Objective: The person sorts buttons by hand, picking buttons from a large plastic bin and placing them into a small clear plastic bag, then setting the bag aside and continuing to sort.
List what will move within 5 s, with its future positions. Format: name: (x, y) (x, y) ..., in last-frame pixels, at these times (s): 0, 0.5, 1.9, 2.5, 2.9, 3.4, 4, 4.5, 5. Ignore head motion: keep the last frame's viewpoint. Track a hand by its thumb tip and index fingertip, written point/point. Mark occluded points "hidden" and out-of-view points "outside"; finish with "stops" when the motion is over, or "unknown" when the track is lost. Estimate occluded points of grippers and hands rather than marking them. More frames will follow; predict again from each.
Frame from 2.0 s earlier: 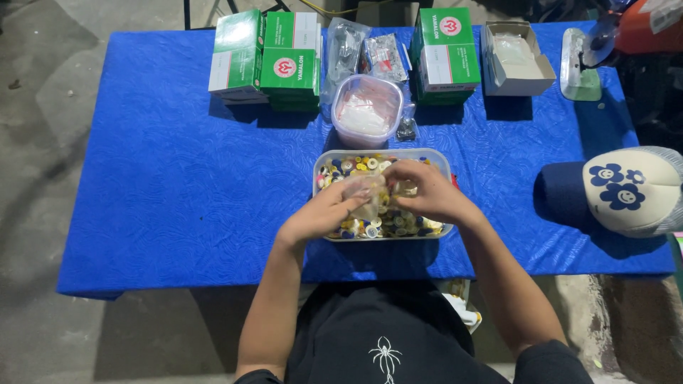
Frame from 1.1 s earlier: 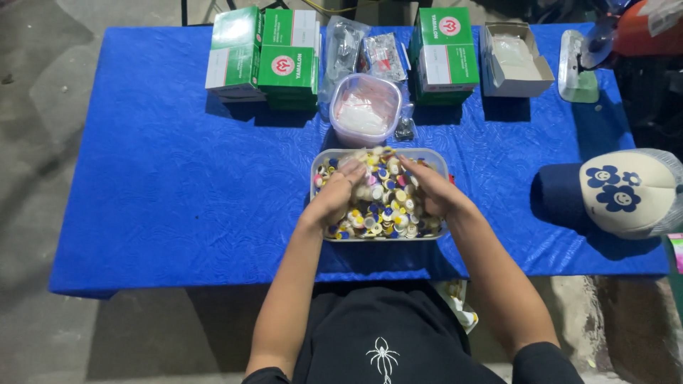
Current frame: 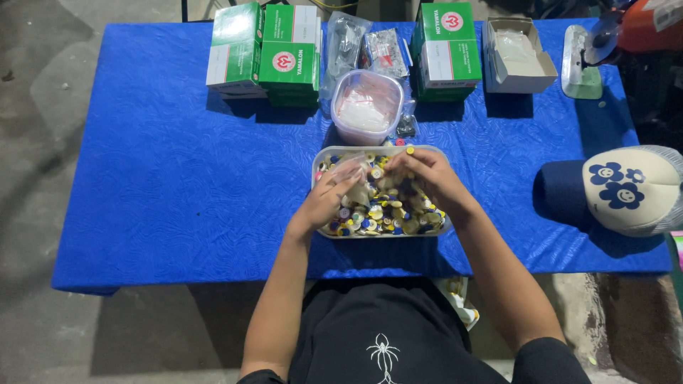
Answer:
large plastic bin of buttons: (381, 192) (381, 192) (383, 222) (371, 223) (378, 225) stops
small clear plastic bag of buttons: (351, 180) (350, 195) (323, 204) (352, 200) (348, 195) (371, 231) (373, 206) (396, 254) (396, 254)
left hand: (359, 172)/(368, 172) (363, 198)/(366, 187) (329, 205)/(339, 192) (360, 202)/(361, 203) (351, 197)/(356, 197) (373, 257)/(376, 221) (371, 231)/(368, 198) (368, 161)/(370, 153) (362, 158)/(360, 152)
right hand: (400, 155)/(390, 163) (391, 201)/(383, 184) (441, 211)/(443, 196) (371, 155)/(401, 130) (379, 155)/(390, 134) (399, 154)/(398, 143) (411, 148)/(404, 144) (397, 139)/(391, 130) (408, 149)/(406, 147)

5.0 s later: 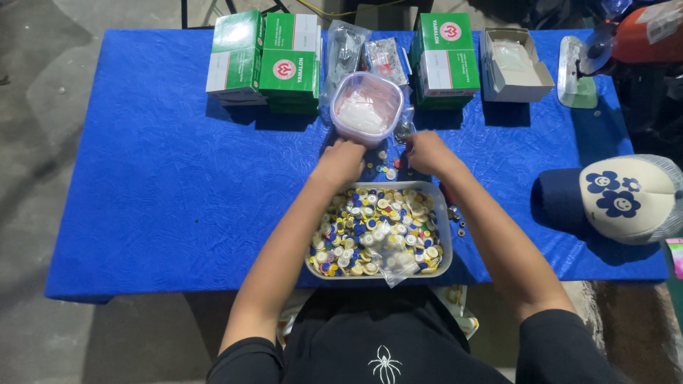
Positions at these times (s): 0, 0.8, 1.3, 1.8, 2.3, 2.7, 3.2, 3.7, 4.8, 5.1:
left hand: (363, 164)/(360, 157) (366, 168)/(359, 161) (363, 160)/(360, 155) (375, 173)/(370, 157) (380, 174)/(373, 160) (378, 178)/(371, 161) (370, 161)/(370, 157) (375, 169)/(377, 162) (375, 175)/(382, 168) (384, 179)/(384, 164)
right hand: (408, 155)/(406, 153) (402, 151)/(405, 150) (416, 167)/(411, 160) (398, 161)/(397, 149) (389, 168)/(393, 157) (382, 184)/(384, 141) (385, 166)/(388, 145) (381, 166)/(383, 154) (413, 204)/(399, 199) (393, 166)/(390, 159)

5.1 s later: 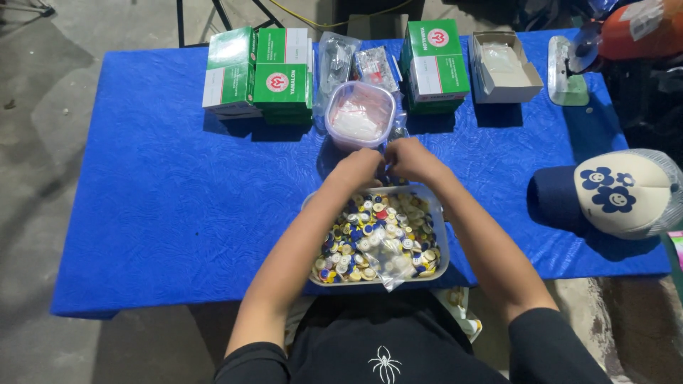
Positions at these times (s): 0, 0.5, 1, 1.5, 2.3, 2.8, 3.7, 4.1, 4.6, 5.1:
left hand: (380, 185)/(380, 170) (362, 171)/(364, 168) (376, 197)/(379, 198) (368, 178)/(373, 174) (358, 177)/(363, 170) (364, 179)/(373, 171) (371, 183)/(368, 175) (363, 174)/(359, 168) (373, 171)/(379, 168) (366, 170)/(369, 169)
right hand: (388, 171)/(386, 165) (388, 166)/(383, 166) (390, 172)/(392, 167) (393, 175)/(388, 171) (390, 174)/(387, 170) (392, 174)/(390, 170) (394, 175)/(389, 170) (395, 173)/(395, 169) (403, 177)/(398, 175) (397, 186)/(388, 184)

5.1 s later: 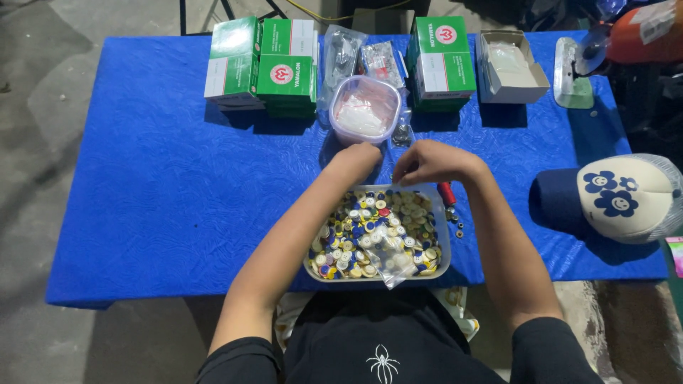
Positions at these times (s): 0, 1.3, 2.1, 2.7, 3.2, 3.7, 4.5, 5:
left hand: (369, 167)/(371, 166) (352, 159)/(358, 161) (362, 177)/(367, 173) (360, 163)/(359, 158) (365, 166)/(368, 165) (367, 199)/(372, 193) (323, 222)/(306, 204) (305, 216)/(302, 206)
right hand: (401, 183)/(392, 182) (373, 171)/(373, 155) (379, 169)/(379, 164) (379, 177)/(378, 163) (385, 167)/(391, 165) (383, 172)/(382, 164) (405, 187)/(398, 182) (439, 205)/(438, 202)

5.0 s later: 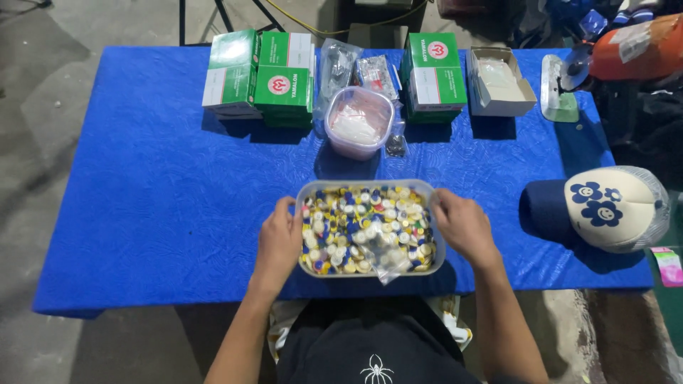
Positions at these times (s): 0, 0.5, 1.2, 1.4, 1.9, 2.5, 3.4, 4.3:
large plastic bin of buttons: (369, 228) (372, 195) (378, 196) stops
small clear plastic bag of buttons: (387, 256) (387, 256) (391, 219) (390, 217) (373, 193) (348, 193) (354, 196) (352, 191)
left hand: (302, 216)/(299, 205) (309, 181)/(306, 172) (368, 225)/(369, 203) (398, 265)/(396, 207) (365, 206)/(360, 192) (356, 205)/(350, 195) (374, 207)/(362, 177) (360, 196)/(358, 179)
right hand: (433, 206)/(432, 204) (432, 174)/(430, 169) (411, 235)/(395, 217) (397, 220)/(388, 211) (409, 187)/(404, 180) (396, 200)/(393, 190) (391, 196)/(391, 189) (395, 193)/(392, 187)

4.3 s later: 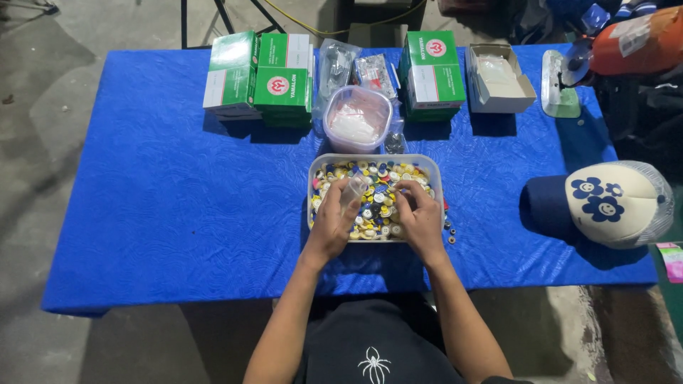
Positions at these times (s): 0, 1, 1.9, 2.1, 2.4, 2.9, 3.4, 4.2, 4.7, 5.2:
small clear plastic bag of buttons: (351, 194) (361, 200) (372, 200) (370, 199) (337, 186) (326, 174) (328, 176) (357, 187) (365, 203) (367, 201)
left hand: (360, 199)/(358, 182) (377, 208)/(361, 184) (390, 209)/(374, 182) (388, 209)/(372, 181) (319, 178)/(342, 162) (351, 193)/(328, 157) (348, 194)/(331, 158) (375, 196)/(364, 169) (390, 217)/(367, 179) (391, 215)/(371, 184)
right hand: (396, 195)/(393, 189) (390, 198)/(387, 191) (387, 189)/(381, 178) (382, 182)/(378, 168) (391, 214)/(390, 197) (402, 190)/(402, 172) (402, 192)/(400, 176) (399, 193)/(394, 187) (400, 188)/(398, 181) (383, 191)/(376, 184)

